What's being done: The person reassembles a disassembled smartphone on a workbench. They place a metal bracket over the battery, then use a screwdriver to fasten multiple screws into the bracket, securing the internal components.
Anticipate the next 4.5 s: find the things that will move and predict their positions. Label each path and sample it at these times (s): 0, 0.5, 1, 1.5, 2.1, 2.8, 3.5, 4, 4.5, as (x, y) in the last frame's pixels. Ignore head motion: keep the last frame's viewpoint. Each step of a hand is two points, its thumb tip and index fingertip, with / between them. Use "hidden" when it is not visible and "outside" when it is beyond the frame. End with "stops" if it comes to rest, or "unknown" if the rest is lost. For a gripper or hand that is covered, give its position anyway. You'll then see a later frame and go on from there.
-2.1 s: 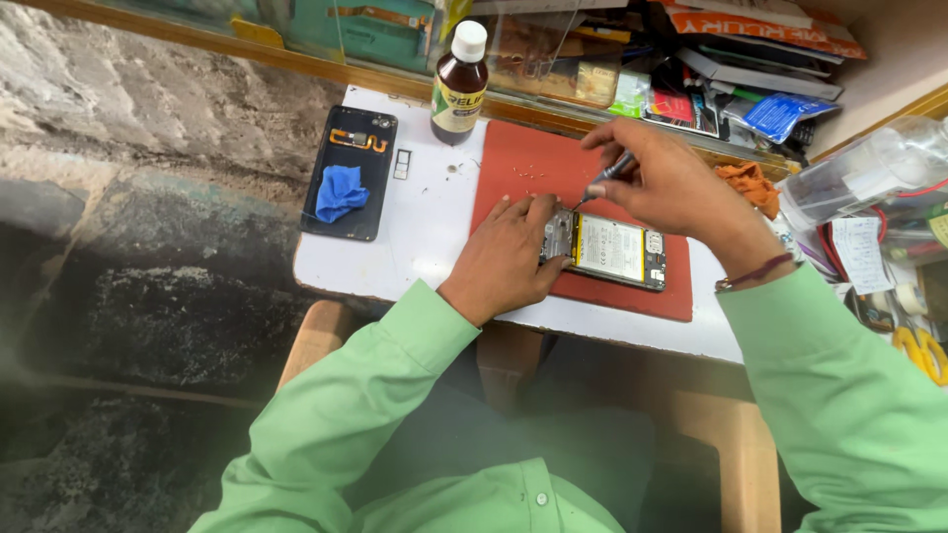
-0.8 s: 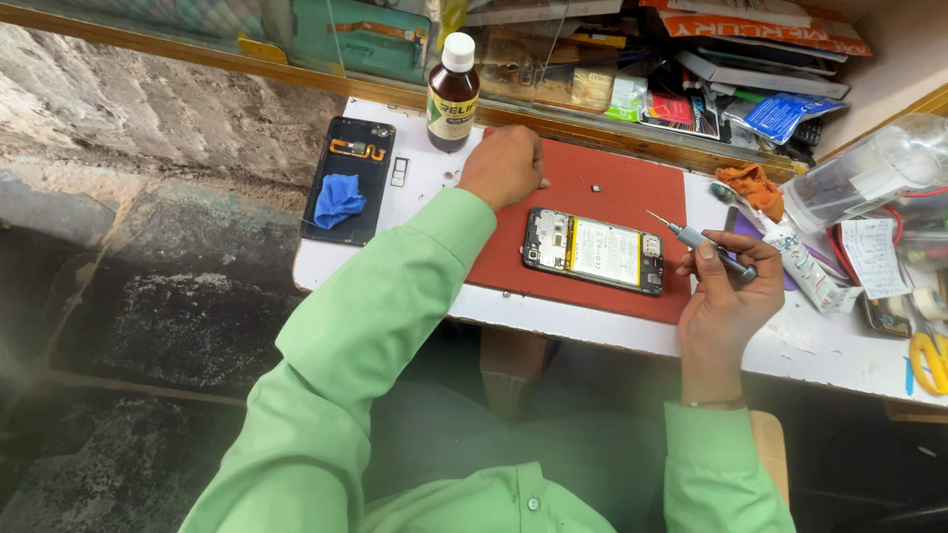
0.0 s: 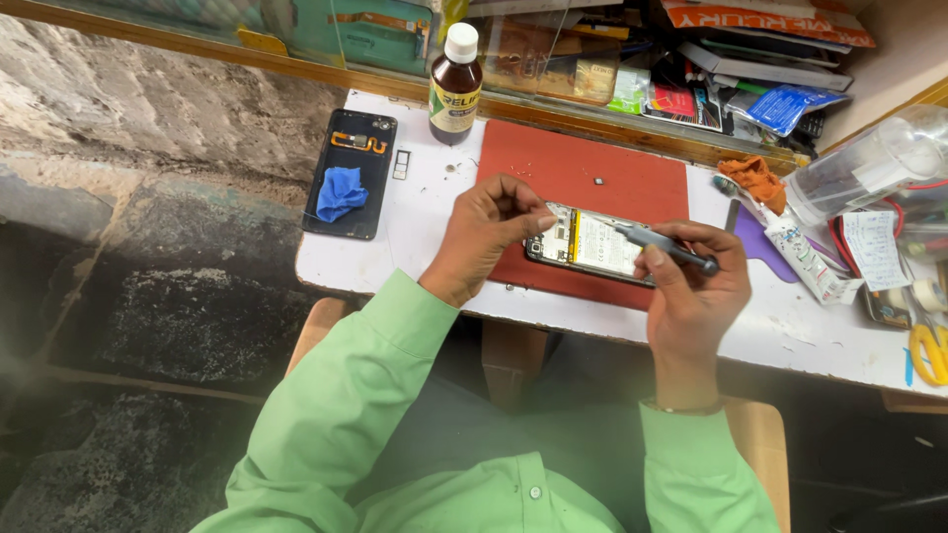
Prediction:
grey precision screwdriver: (659, 243) (629, 251) (630, 248) (635, 221) (626, 215) (612, 199) (597, 208) (604, 199) (607, 196)
tiny screw: (557, 219) (566, 228) (567, 230) (579, 238) (578, 235) hidden hidden hidden hidden
left hand: (546, 221)/(532, 206) (553, 227)/(538, 207) (556, 228)/(543, 210) (533, 194)/(533, 196) (528, 191)/(531, 194) (522, 188)/(525, 190) (518, 190)/(522, 189) (523, 187)/(525, 187) (527, 191)/(526, 189)
right hand: (657, 254)/(685, 237) (624, 256)/(648, 235) (623, 255)/(650, 227) (620, 231)/(636, 198) (605, 224)/(614, 189) (592, 213)/(593, 183) (575, 218)/(588, 178) (589, 207)/(600, 183) (580, 210)/(581, 166)

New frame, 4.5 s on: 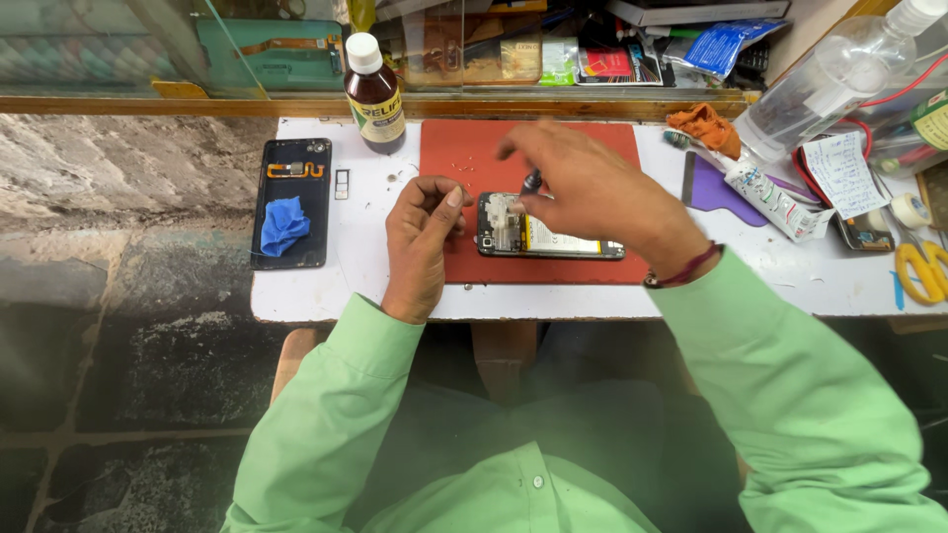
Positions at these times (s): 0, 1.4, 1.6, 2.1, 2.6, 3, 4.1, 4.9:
grey precision screwdriver: (530, 184) (528, 187) (527, 186) (520, 185) (523, 189) (728, 201) (723, 216) (589, 243)
tiny screw: hidden hidden hidden hidden hidden hidden (480, 179) (517, 219)
left hand: (456, 191)/(456, 189) (489, 272)/(468, 184) (489, 272)/(466, 184) (486, 273)/(464, 185) (486, 267)/(464, 185) (463, 181)/(456, 177) (471, 183)/(445, 178) (507, 220)/(482, 203)
right hand: (505, 203)/(498, 158) (511, 195)/(527, 184) (503, 198)/(512, 180) (503, 192)/(512, 176) (516, 207)/(507, 181) (715, 199)/(748, 188) (710, 215)/(748, 207) (583, 256)/(610, 238)

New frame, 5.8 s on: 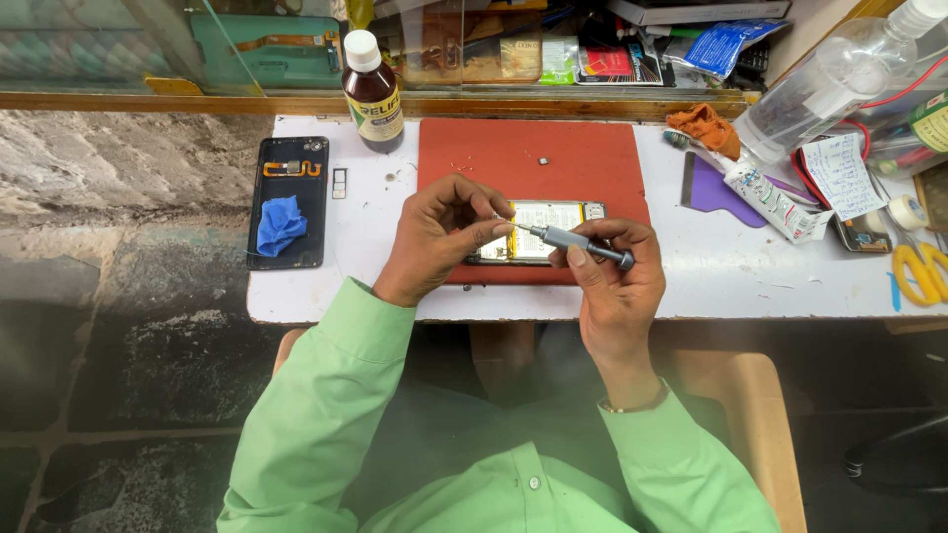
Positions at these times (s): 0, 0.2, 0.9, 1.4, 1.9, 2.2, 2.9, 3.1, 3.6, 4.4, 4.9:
grey precision screwdriver: (576, 243) (589, 229) (506, 209) (511, 224) (506, 231) (500, 233) (505, 234) (505, 235) (504, 235) (498, 227) (494, 223)
tiny screw: (514, 224) (513, 217) (463, 240) (468, 254) hidden hidden hidden hidden hidden hidden hidden
left hand: (501, 224)/(481, 215) (480, 202)/(469, 197) (433, 213)/(437, 198) (459, 265)/(460, 196) (475, 276)/(463, 189) (474, 276)/(464, 189) (474, 276)/(464, 191) (475, 277)/(465, 191) (475, 279)/(465, 192) (457, 254)/(459, 206) (454, 258)/(462, 203)
right hand: (576, 251)/(599, 229) (582, 237)/(612, 206) (499, 225)/(498, 189) (501, 243)/(498, 208) (503, 249)/(495, 217) (495, 249)/(487, 219) (503, 253)/(495, 221) (503, 253)/(492, 219) (501, 250)/(493, 221) (461, 230)/(477, 219) (478, 237)/(475, 213)

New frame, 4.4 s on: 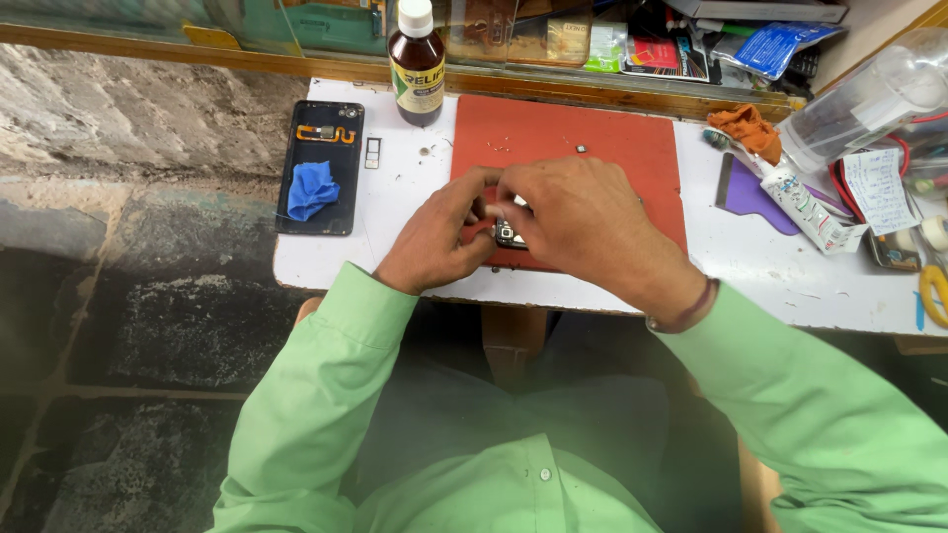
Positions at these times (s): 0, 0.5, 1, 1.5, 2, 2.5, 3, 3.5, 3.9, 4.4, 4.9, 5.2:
grey precision screwdriver: (545, 210) (539, 205) (527, 215) (531, 214) (534, 212) (537, 211) (695, 199) (692, 205) (691, 204) (593, 217) stops
tiny screw: hidden hidden hidden hidden hidden hidden hidden hidden (503, 168) (524, 197) stops
left hand: (494, 234)/(501, 184) (490, 238)/(504, 182) (489, 238)/(499, 182) (488, 240)/(500, 185) (486, 240)/(499, 184) (491, 235)/(498, 190) (496, 144)/(493, 141) (494, 143)/(480, 141) (499, 169)/(487, 169) (511, 196)/(494, 179) stops
right hand: (506, 209)/(523, 199) (521, 218)/(520, 194) (505, 248)/(482, 195) (511, 224)/(500, 198) (519, 216)/(527, 197) (525, 234)/(507, 203) (689, 200)/(715, 185) (685, 206)/(710, 191) (684, 206)/(710, 195) (586, 226)/(611, 206) (578, 232)/(602, 214) (575, 233)/(599, 218)

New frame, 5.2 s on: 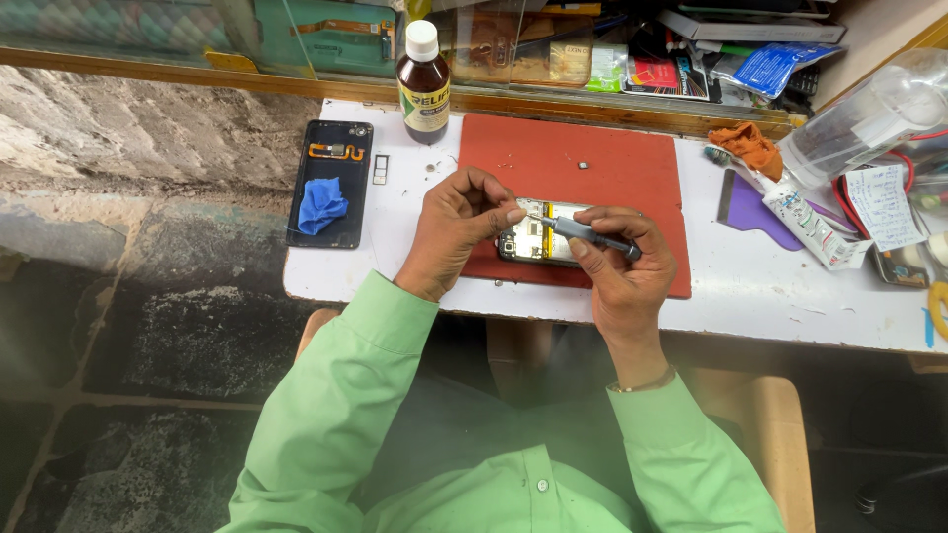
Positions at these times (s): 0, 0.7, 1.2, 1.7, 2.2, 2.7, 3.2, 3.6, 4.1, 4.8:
grey precision screwdriver: (587, 234) (552, 220) (548, 217) (537, 212) (526, 211) (514, 210) (510, 212) (511, 211) hidden hidden
tiny screw: (526, 213) (511, 245) hidden hidden hidden hidden hidden hidden hidden hidden
left hand: (516, 213)/(500, 195) (468, 168)/(472, 176) (468, 166)/(471, 176) (469, 167)/(472, 174) (470, 185)/(472, 174) (472, 197)/(480, 180) (469, 203)/(482, 178) (457, 183)/(484, 163) (491, 225)/(492, 183) (524, 238)/(487, 136)
right hand: (574, 245)/(598, 230) (532, 238)/(535, 208) (530, 237)/(528, 203) (515, 235)/(515, 203) (484, 220)/(497, 193) (491, 224)/(494, 196) (486, 238)/(480, 195) (501, 227)/(499, 189) (489, 224)/(476, 193) (482, 213)/(483, 185)

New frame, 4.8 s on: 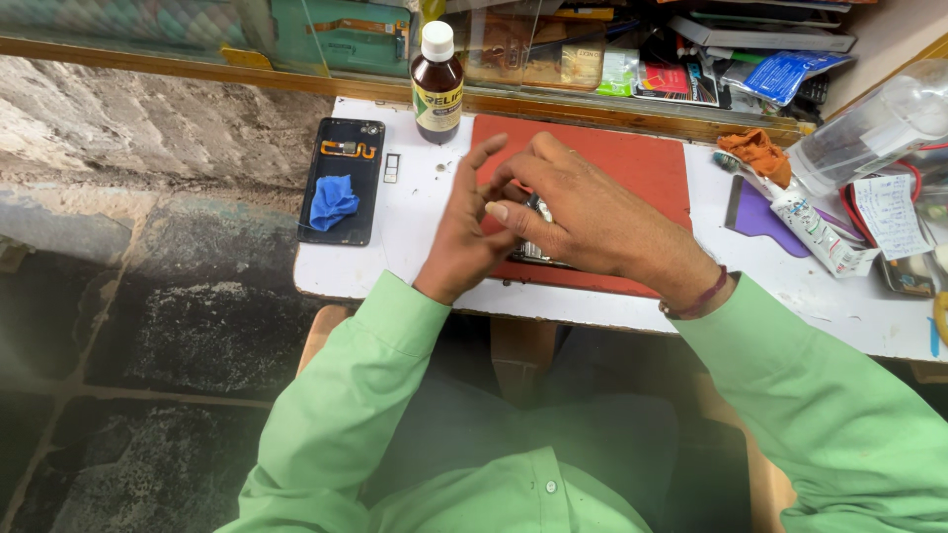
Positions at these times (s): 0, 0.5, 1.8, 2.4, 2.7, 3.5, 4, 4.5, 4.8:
grey precision screwdriver: hidden hidden (564, 220) (703, 218) (700, 217) (619, 219) (603, 225) (601, 224) (612, 215)
tiny screw: hidden hidden hidden hidden hidden (538, 204) (535, 201) (535, 201) (534, 227)
left hand: (537, 240)/(503, 138) (493, 208)/(492, 145) (479, 199)/(490, 169) (515, 168)/(506, 165) (514, 158)/(500, 158) (528, 204)/(513, 192) (523, 200)/(508, 190) (524, 202)/(511, 191) (500, 174)/(499, 177)
right hand: (499, 214)/(499, 186) (508, 232)/(494, 201) (549, 235)/(546, 203) (693, 215)/(709, 207) (693, 216)/(712, 208) (611, 225)/(630, 211) (596, 230)/(613, 218) (591, 233)/(611, 216) (594, 224)/(613, 187)

